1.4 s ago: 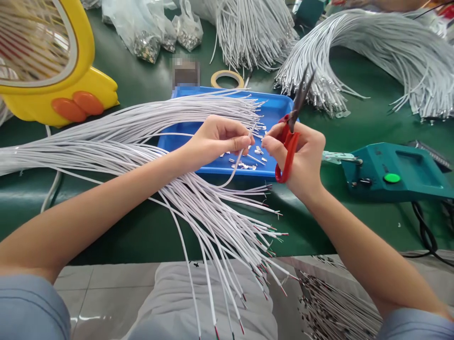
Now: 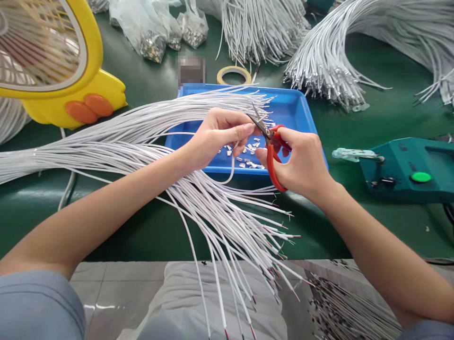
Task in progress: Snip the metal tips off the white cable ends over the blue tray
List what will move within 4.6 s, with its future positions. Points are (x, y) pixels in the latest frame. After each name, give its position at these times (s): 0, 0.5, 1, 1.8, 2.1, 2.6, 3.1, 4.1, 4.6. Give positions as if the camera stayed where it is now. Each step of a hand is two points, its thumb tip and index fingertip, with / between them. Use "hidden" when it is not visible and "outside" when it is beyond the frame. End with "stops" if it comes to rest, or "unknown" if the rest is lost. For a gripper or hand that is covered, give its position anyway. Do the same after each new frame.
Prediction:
red-handled scissors: (270, 141) (271, 140) (320, 117) (314, 128) (325, 121) (318, 125) (314, 124) (308, 112) (313, 110)
white cable: (233, 164) (234, 159) (247, 167) (245, 168) (248, 168) (247, 168) (247, 170) (245, 174) (276, 250)
left hand: (262, 125)/(260, 138) (255, 116)/(252, 132) (269, 157)/(262, 157) (267, 158)/(258, 155) (270, 156)/(266, 160) (273, 157)/(266, 160) (273, 166)/(262, 161) (287, 149)/(287, 156) (305, 291)/(284, 279)
right hand: (254, 152)/(273, 154) (255, 150)/(282, 158) (273, 138)/(290, 141) (268, 146)/(286, 150) (273, 141)/(289, 144) (268, 143)/(284, 145) (266, 143)/(285, 145) (281, 117)/(285, 125) (289, 112)/(290, 124)

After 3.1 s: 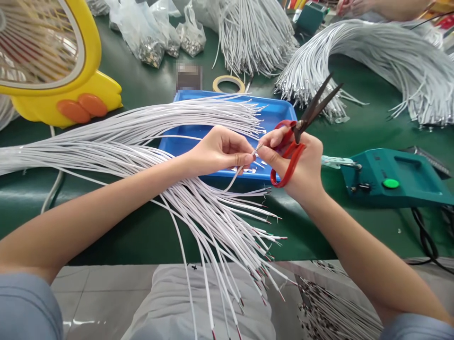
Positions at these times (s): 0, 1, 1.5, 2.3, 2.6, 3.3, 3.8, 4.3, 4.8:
red-handled scissors: (297, 132) (294, 121) (298, 120) (331, 111) (348, 110) (303, 125) (301, 125) (296, 129) (299, 133)
white cable: (238, 172) (235, 175) (263, 248) hidden hidden hidden hidden hidden hidden
white cable: (184, 137) (184, 137) (184, 137) (228, 133) (258, 180) (254, 144) (252, 147) stops
left hand: (261, 169)/(252, 164) (273, 153)/(273, 160) (287, 286)/(269, 276) (220, 135)/(220, 138) (252, 175)/(242, 179) (259, 152)/(250, 154) (251, 154)/(256, 155) (258, 153)/(254, 155) (263, 154)/(252, 161)
right hand: (255, 148)/(273, 150) (270, 125)/(274, 132) (277, 121)/(278, 131) (315, 102)/(299, 120) (333, 98)/(310, 117) (263, 140)/(268, 129) (261, 142)/(266, 130) (262, 146)/(263, 135) (259, 144)/(267, 136)

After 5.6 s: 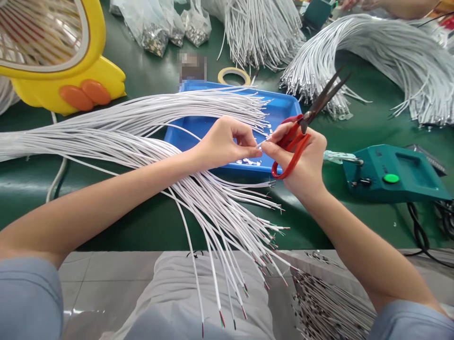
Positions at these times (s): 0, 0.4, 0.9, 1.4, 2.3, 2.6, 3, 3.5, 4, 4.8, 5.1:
red-handled scissors: (302, 127) (296, 122) (268, 136) (266, 137) (269, 137) (268, 138) (267, 138) (293, 118) (290, 121) (285, 124) (270, 137)
white cable: (258, 146) (258, 133) (248, 115) (248, 120) (246, 117) (248, 118) (247, 118) (260, 141) (260, 140) (253, 127) (249, 119)
left hand: (263, 154)/(253, 154) (267, 138)/(258, 139) (254, 118)/(256, 125) (256, 124)/(256, 133) (251, 115)/(252, 125) (254, 119)/(255, 126) (255, 119)/(254, 127) (263, 144)/(261, 147) (274, 149)/(260, 149) (259, 130)/(254, 138) (250, 122)/(249, 131)
right hand: (258, 145)/(272, 140) (269, 133)/(272, 140) (259, 145)/(267, 147) (258, 147)/(265, 147) (258, 145)/(266, 150) (257, 146)/(267, 151) (257, 146)/(267, 152) (260, 142)/(267, 143) (261, 141)/(267, 145) (262, 133)/(266, 148) (255, 141)/(272, 152)

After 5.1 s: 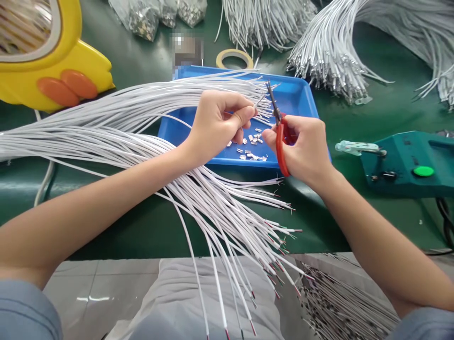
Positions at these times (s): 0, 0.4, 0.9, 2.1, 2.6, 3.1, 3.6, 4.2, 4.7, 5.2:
red-handled scissors: (279, 127) (271, 129) (272, 130) (333, 106) (335, 108) (337, 108) (342, 111) (347, 108) (350, 108) (352, 100)
white cable: (254, 107) (250, 110) (253, 114) (267, 133) (267, 137) (269, 137) (271, 140) (273, 139) (275, 136) (273, 125)
left hand: (255, 110)/(254, 121) (257, 111)/(255, 121) (266, 117)/(262, 126) (271, 136)/(268, 145) (278, 138)/(270, 148) (280, 139)/(271, 148) (277, 143)/(269, 152) (276, 145)/(273, 149) (285, 150)/(271, 148) (285, 138)/(272, 143)
right hand: (261, 133)/(282, 145) (260, 139)/(285, 147) (254, 143)/(283, 148) (280, 121)/(285, 121) (274, 131)/(284, 128) (277, 136)/(286, 122) (274, 140)/(283, 129) (275, 138)/(289, 130) (280, 135)/(293, 132) (285, 129)/(290, 127)

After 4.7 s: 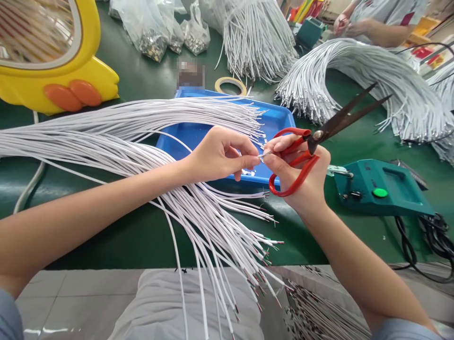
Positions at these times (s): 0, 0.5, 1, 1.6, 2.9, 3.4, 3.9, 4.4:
red-handled scissors: (313, 141) (314, 135) (305, 142) (301, 154) (282, 145) (263, 142) (261, 143) (261, 148)
white cable: (259, 156) (258, 147) (258, 153) (255, 155) (246, 133) stops
left hand: (266, 168)/(256, 165) (267, 159)/(257, 161) (266, 161)/(255, 160) (256, 161)/(247, 161) (251, 135)/(253, 141) (248, 130)/(248, 132) (249, 134)/(248, 140) (249, 135)/(245, 144)
right hand: (263, 156)/(273, 154) (268, 151)/(271, 150) (259, 155)/(271, 154) (257, 157)/(272, 164) (258, 150)/(266, 153) (254, 153)/(265, 147) (252, 152)/(264, 154) (251, 153)/(276, 167)

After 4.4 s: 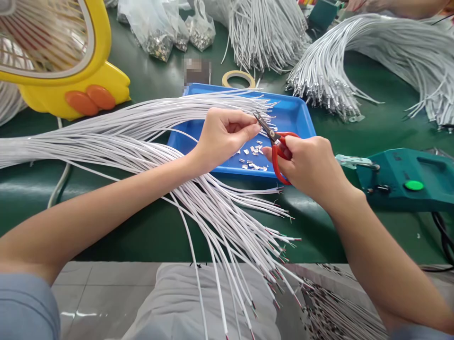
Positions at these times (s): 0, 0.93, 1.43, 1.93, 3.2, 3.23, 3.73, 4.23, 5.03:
red-handled scissors: (275, 141) (313, 123) (319, 123) (325, 124) (340, 124) (340, 125) (327, 148) (317, 162) (347, 107)
white cable: (255, 124) (262, 123) (281, 125) (285, 143) (258, 156) (258, 156) (260, 151) (255, 155) (289, 221)
left hand: (262, 127)/(258, 137) (268, 128)/(267, 131) (287, 130)/(289, 134) (296, 147)/(306, 152) (279, 138)/(274, 159) (277, 138)/(274, 158) (281, 136)/(271, 158) (276, 137)/(270, 159) (285, 223)/(269, 223)
right hand: (264, 147)/(292, 160) (292, 119)/(294, 144) unknown

